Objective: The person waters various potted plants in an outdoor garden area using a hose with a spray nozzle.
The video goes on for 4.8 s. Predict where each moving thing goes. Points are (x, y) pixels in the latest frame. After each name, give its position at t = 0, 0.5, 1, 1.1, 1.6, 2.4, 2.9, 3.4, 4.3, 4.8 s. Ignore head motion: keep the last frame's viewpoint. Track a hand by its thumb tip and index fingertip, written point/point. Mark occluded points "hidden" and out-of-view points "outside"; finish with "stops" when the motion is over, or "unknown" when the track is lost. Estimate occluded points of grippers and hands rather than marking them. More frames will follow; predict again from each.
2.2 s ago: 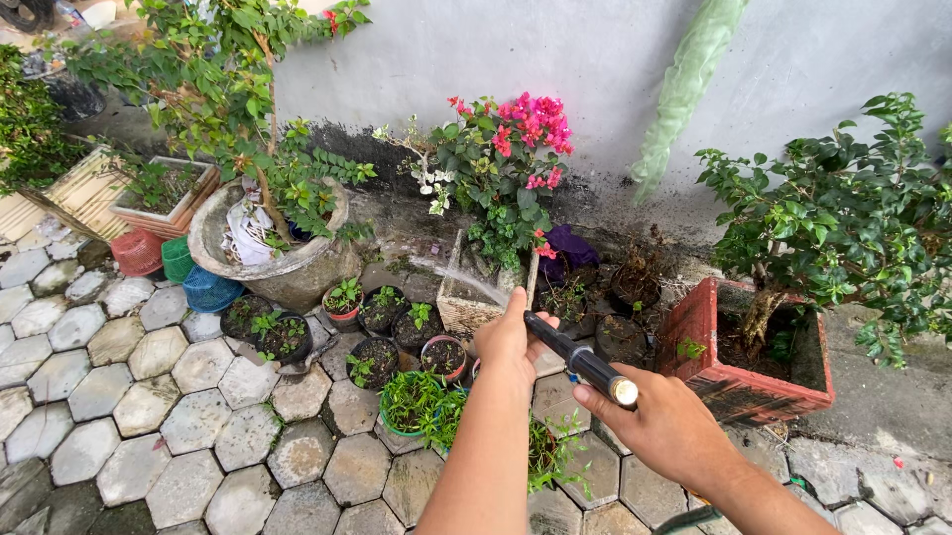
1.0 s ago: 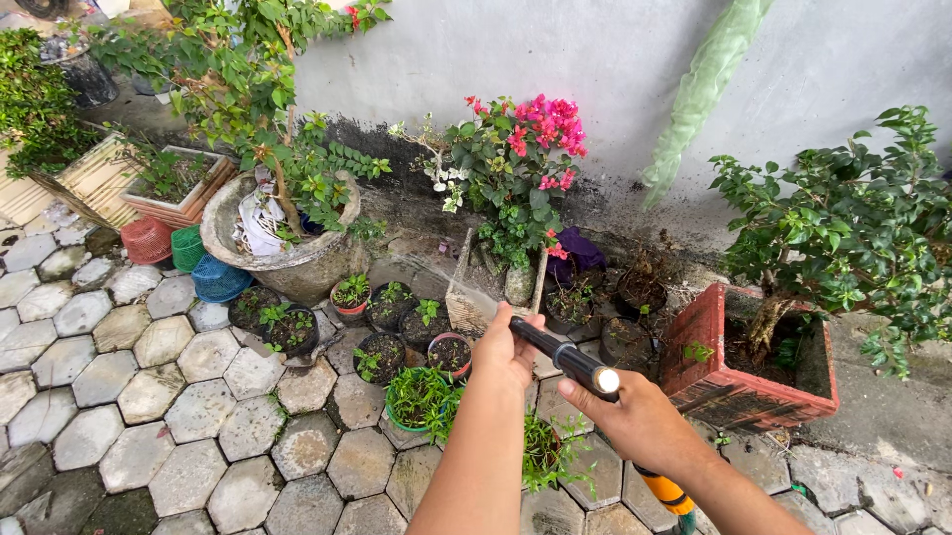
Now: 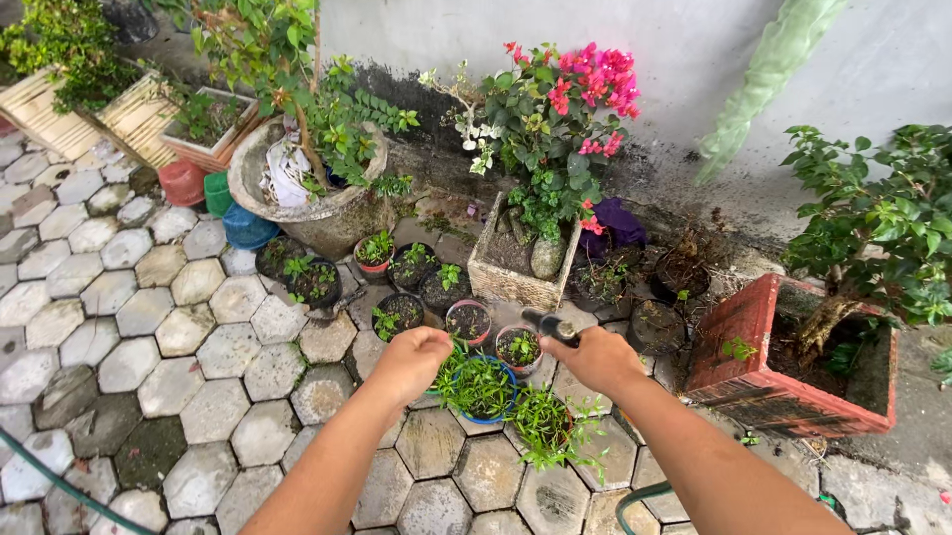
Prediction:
black and orange spray nozzle on green hose: (559, 330) (581, 346) (604, 350) (607, 347) (583, 343) (596, 343) (619, 357) (577, 327) (555, 297) (585, 348)
left hand: (449, 348)/(451, 347) (487, 367)/(486, 363) (506, 372)/(503, 369) (509, 375)/(505, 370) (499, 378)/(497, 375) (500, 386)/(499, 382) (512, 391)/(511, 384) (498, 373)/(497, 370) (457, 357)/(457, 353) (510, 389)/(508, 385)
right hand: (541, 344)/(582, 362) (570, 359)/(604, 369) (594, 362)/(630, 369) (598, 359)/(633, 370) (574, 356)/(610, 377) (587, 356)/(622, 367) (611, 370)/(646, 385) (570, 342)/(603, 358) (548, 314)/(578, 325) (583, 366)/(617, 361)

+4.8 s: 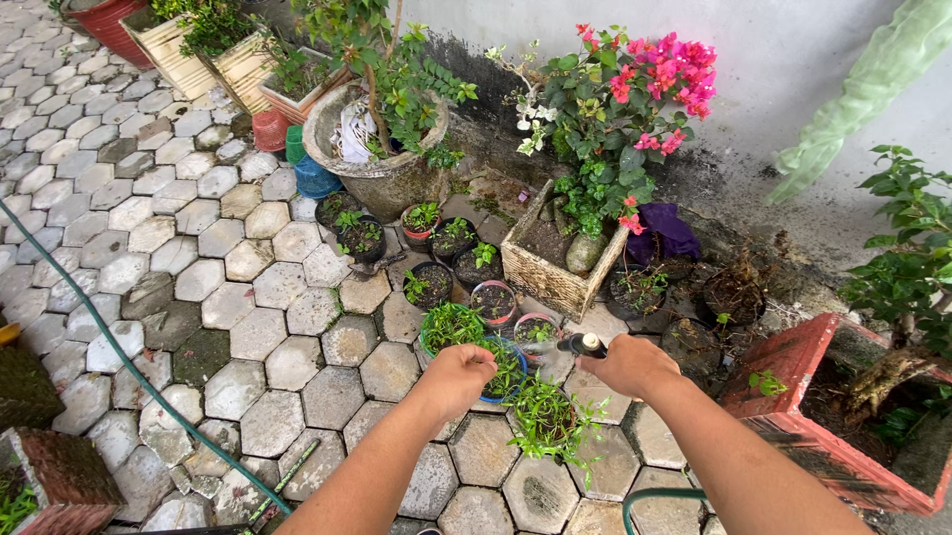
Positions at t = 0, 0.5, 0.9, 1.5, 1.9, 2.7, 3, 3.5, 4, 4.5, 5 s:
black and orange spray nozzle on green hose: (585, 346) (579, 352) (581, 362) (559, 330) (561, 269) (421, 193) (338, 166) (271, 110) (337, 152) (293, 162) (314, 193)
left hand: (494, 368)/(496, 365) (498, 369)/(499, 363) (483, 366)/(485, 361) (479, 347)/(479, 342) (449, 305)/(451, 299) (285, 208)/(299, 201) (228, 186)/(246, 181) (163, 134)/(179, 134) (229, 140)/(242, 145) (234, 146)/(253, 151) (245, 160)/(263, 165)
right hand: (576, 363)/(617, 367) (576, 369)/(610, 378) (577, 381)/(609, 378) (552, 347)/(585, 358) (540, 282)/(582, 319) (390, 171)/(404, 212) (310, 138)/(323, 180) (241, 93)/(259, 125) (319, 153)/(342, 180) (272, 165)/(300, 197) (295, 198)/(319, 227)

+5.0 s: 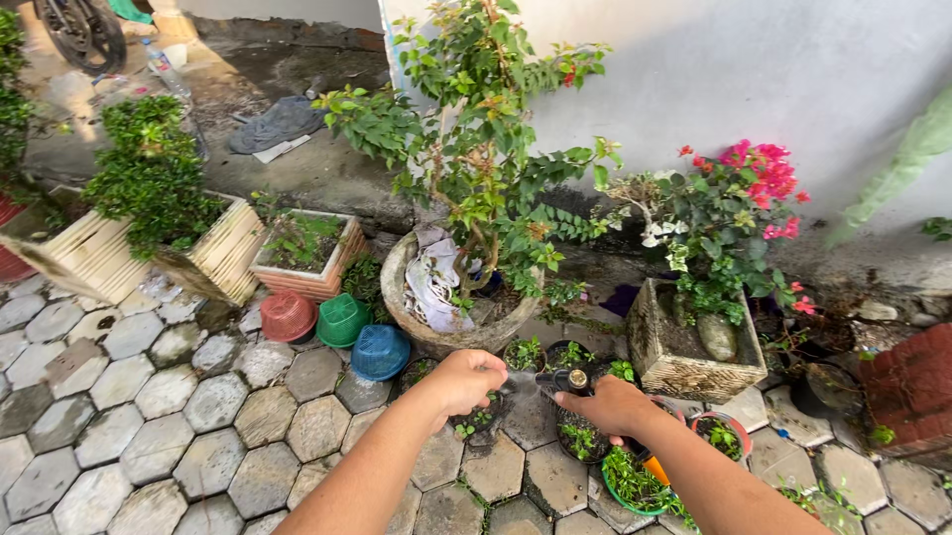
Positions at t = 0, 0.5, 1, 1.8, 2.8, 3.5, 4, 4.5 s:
black and orange spray nozzle on green hose: (573, 383) (657, 365) (759, 401) (689, 400) (827, 449) (621, 350) (713, 376) (869, 380)
left hand: (504, 378)/(506, 374) (574, 364)/(572, 359) (667, 386)/(663, 384) (629, 389)/(622, 385) (705, 407)/(702, 408) (575, 350)/(573, 349) (634, 364)/(631, 362) (737, 365)/(736, 366)
right hand: (558, 398)/(598, 421) (640, 379)/(677, 414) (738, 409)/(786, 460) (671, 411)/(695, 433) (804, 455)/(848, 495) (611, 366)/(647, 378) (697, 389)/(732, 416) (842, 385)/(876, 438)

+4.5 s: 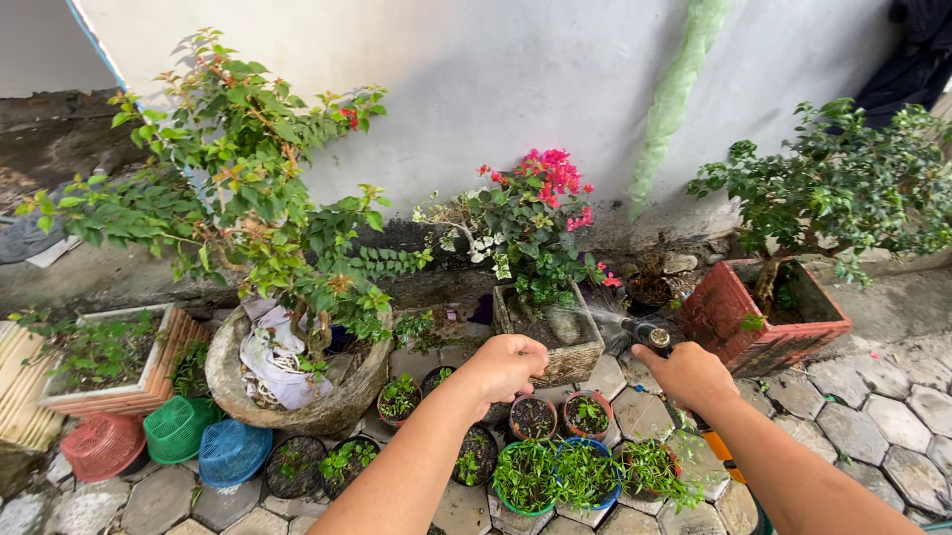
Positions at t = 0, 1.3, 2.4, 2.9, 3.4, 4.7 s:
black and orange spray nozzle on green hose: (653, 339) (665, 367) (679, 355) (689, 358) (681, 355) (546, 411)
left hand: (541, 362)/(546, 362) (557, 378)/(560, 376) (541, 368)/(543, 364) (530, 365)/(532, 358) (528, 371)/(530, 365) (511, 414)/(510, 404)
right hand: (635, 349)/(670, 385) (645, 383)/(680, 419) (655, 365)/(685, 406) (667, 365)/(702, 411) (661, 366)/(696, 414) (531, 427)/(554, 428)

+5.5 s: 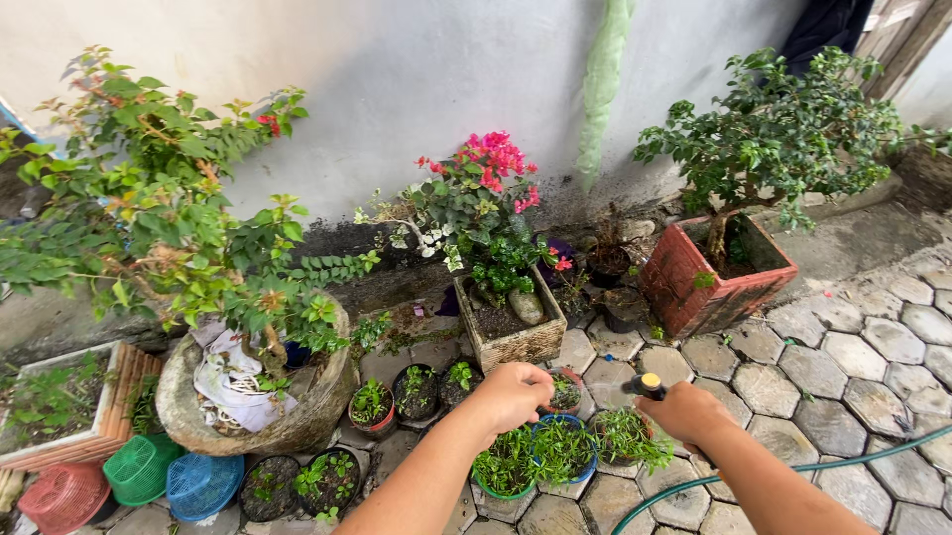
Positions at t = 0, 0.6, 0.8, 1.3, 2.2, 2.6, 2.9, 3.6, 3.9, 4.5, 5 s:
black and orange spray nozzle on green hose: (649, 388) (600, 369) (508, 357) (359, 399) (381, 452) (384, 425) (374, 405) (343, 398) (349, 411) (347, 407) (344, 380)
left hand: (550, 392)/(552, 390) (496, 385)/(498, 380) (413, 384)/(417, 376) (298, 436)/(312, 427) (318, 480)/(325, 474) (339, 473)/(342, 470) (315, 493)/(321, 490) (272, 498)/(277, 491) (251, 505)/(259, 497) (252, 504)/(257, 494) (253, 497)/(259, 489)
right hand: (636, 401)/(673, 421) (587, 385)/(624, 403) (494, 377)/(523, 384) (345, 429)/(393, 431) (381, 483)/(414, 454) (390, 453)/(428, 416) (377, 431)/(413, 399) (346, 431)/(396, 410) (352, 434)/(398, 409) (354, 427)/(405, 404) (352, 411)/(396, 391)

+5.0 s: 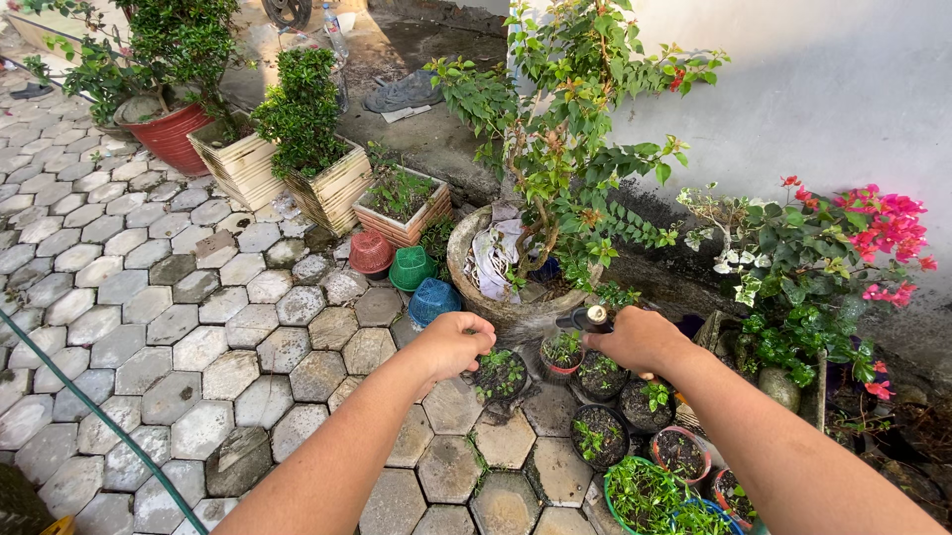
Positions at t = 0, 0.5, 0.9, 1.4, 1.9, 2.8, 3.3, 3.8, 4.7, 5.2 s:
black and orange spray nozzle on green hose: (593, 320) (590, 318) (568, 310) (609, 322) (683, 331) (605, 339) (615, 343) (616, 337) (544, 316) (452, 296)
left hand: (493, 342)/(494, 340) (486, 334)/(487, 333) (467, 327)/(469, 324) (487, 346)/(489, 346) (567, 350)/(568, 350) (512, 356)/(512, 354) (527, 360)/(526, 358) (519, 350)/(519, 346) (426, 309)/(432, 301) (340, 285)/(354, 281)
right hand: (584, 346)/(624, 361) (579, 337)/(614, 355) (562, 326)/(600, 348) (602, 340)/(637, 360) (672, 351)/(706, 371) (590, 356)/(627, 379) (608, 364)/(647, 384) (603, 352)/(642, 376) (508, 290)/(527, 324) (442, 250)/(440, 282)

